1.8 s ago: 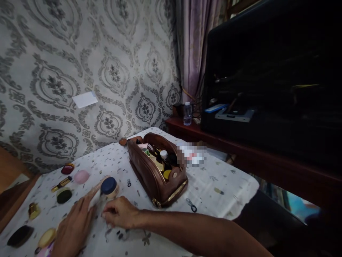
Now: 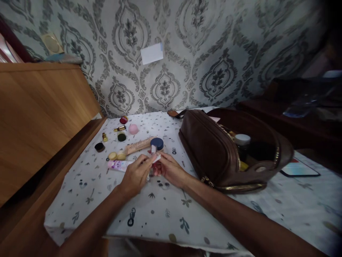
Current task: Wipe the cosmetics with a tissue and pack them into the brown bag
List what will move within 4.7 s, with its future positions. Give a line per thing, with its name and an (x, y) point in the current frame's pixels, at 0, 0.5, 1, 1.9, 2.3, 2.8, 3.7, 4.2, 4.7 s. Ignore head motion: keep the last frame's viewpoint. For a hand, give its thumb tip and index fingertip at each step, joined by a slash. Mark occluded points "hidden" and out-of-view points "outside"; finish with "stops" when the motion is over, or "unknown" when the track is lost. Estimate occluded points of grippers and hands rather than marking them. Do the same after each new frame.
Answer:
white tissue: (154, 158) (140, 157) (148, 160) (154, 167) (142, 162) (142, 162) (135, 161) (141, 169) (137, 174)
pink lip gloss tube: (154, 155) (152, 166) (152, 164) (151, 158) (150, 164) (149, 165) (147, 167) (151, 163) (147, 168)
left hand: (149, 165)/(158, 155) (141, 156)/(144, 153) (145, 163)/(150, 161) (148, 169)/(154, 168) (141, 160)/(144, 158) (141, 161)/(146, 158) (139, 161)/(138, 155) (147, 168)/(148, 168) (135, 153)/(139, 169)
right hand: (154, 153)/(150, 157) (151, 157)/(148, 162) (150, 159)/(148, 158) (151, 158)/(151, 163) (149, 161)/(149, 167) (149, 163)/(145, 164) (147, 167)/(147, 167) (149, 162)/(146, 163) (144, 171)/(142, 168)

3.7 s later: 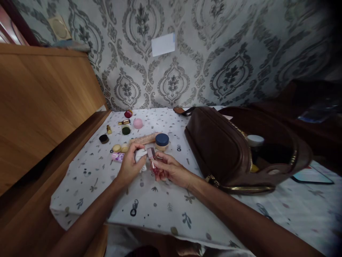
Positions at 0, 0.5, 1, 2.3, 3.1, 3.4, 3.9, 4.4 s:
white tissue: (141, 155) (146, 162) (142, 168) (140, 154) (153, 169) (149, 163) (144, 160) (142, 157)
pink lip gloss tube: (152, 161) (156, 158) (152, 162) (154, 161) (158, 154) (155, 155) (155, 158) (154, 161)
left hand: (144, 154)/(144, 149) (152, 162)/(153, 162) (141, 146)/(143, 162) (144, 151)/(143, 147) (159, 168)/(163, 167) (155, 161)/(157, 161) (151, 157)/(150, 158) (148, 155)/(146, 153)
right hand: (153, 161)/(152, 161) (155, 157)/(151, 157) (150, 165)/(147, 162) (152, 163)/(148, 157) (158, 152)/(158, 154) (156, 154)/(155, 153) (153, 157)/(155, 159) (154, 158)/(151, 157)

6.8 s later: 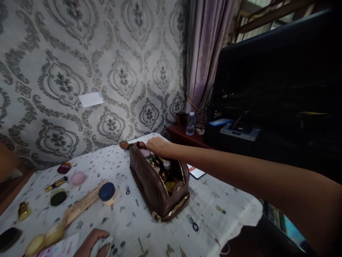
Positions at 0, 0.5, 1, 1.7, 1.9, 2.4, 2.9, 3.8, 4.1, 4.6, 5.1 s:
white tissue: hidden hidden hidden (101, 247) (101, 245) (92, 244) (74, 235) (82, 235) (93, 236) (83, 228) (72, 243)
peach jar with blue lid: (108, 193) (108, 193) (108, 193) (108, 193) (108, 193) (108, 193) (103, 200) (101, 213) (104, 209) (96, 230) (91, 229)
right hand: (151, 147)/(148, 148) (137, 145)/(138, 144) (140, 147)/(134, 145) (140, 144)/(139, 141) (141, 141)/(137, 141) (110, 205)/(111, 186) (102, 211)/(104, 195) (98, 228)/(101, 206) (103, 222)/(103, 203) (99, 238)/(89, 222) (89, 246)/(90, 215)

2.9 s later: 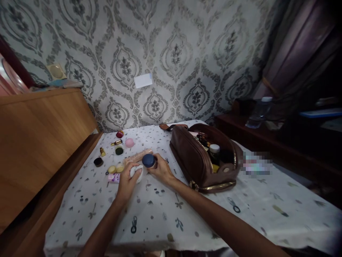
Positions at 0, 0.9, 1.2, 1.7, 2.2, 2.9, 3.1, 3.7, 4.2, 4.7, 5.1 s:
white tissue: (136, 172) (138, 176) (146, 178) (140, 171) (133, 177) (141, 175) (140, 177) (139, 182) (143, 181) (141, 170) (196, 127)
peach jar with blue lid: (150, 161) (150, 168) (151, 167) (146, 177) (145, 174) (151, 173) (149, 176) (147, 170) (152, 165) (168, 177) (230, 118)
left hand: (141, 168)/(140, 167) (143, 168)/(143, 171) (148, 175)/(147, 176) (145, 166)/(144, 168) (142, 165)/(139, 170) (143, 164)/(143, 167) unknown
right hand: (149, 168)/(150, 159) (148, 176)/(149, 164) (150, 175)/(150, 163) (147, 182)/(142, 170) (144, 182)/(144, 166) (146, 179)/(148, 167) (148, 183)/(147, 168) (149, 177)/(150, 164) (150, 174)/(154, 161) (167, 191)/(167, 166) (221, 125)/(227, 111)

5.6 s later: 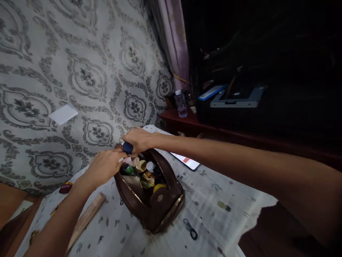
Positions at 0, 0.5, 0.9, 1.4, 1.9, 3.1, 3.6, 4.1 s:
white tissue: (121, 158) (122, 160) (109, 159) (96, 205) (81, 256) hidden hidden outside
peach jar with blue lid: (127, 148) (125, 151) (123, 154) (96, 171) hidden hidden hidden hidden
red jar with gold lid: (66, 188) (66, 188) (66, 188) (66, 188) (66, 188) (70, 185) (70, 205) (94, 238)
right hand: (135, 154)/(129, 145) (131, 159)/(123, 154) (131, 153)/(127, 151) (82, 236)/(93, 242) (83, 234)/(89, 234) unknown

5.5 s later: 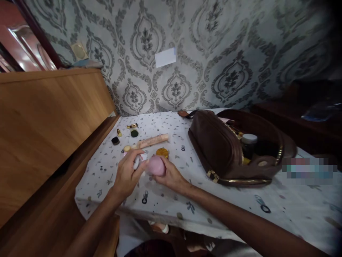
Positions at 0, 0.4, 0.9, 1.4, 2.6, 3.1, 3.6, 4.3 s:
white tissue: (140, 160) (159, 173) (150, 164) (158, 160) (149, 166) (151, 163) (152, 151) (157, 158)
round pink jar: (156, 166) (160, 177) (159, 164) (162, 167) (155, 163) (157, 167) (156, 166) (162, 162)
left hand: (149, 162)/(149, 154) (162, 161)/(168, 159) (148, 151)/(153, 151) (160, 157)/(163, 152) (151, 147)/(156, 151) (151, 145)/(156, 152) (146, 148)/(152, 146) (154, 165)/(160, 152)
right hand: (152, 176)/(152, 159) (154, 183)/(151, 172) (155, 172)/(151, 159) (163, 154)/(157, 160) (161, 155)/(155, 157) (160, 158)/(153, 157) (164, 155)/(160, 157) (166, 154)/(160, 152)

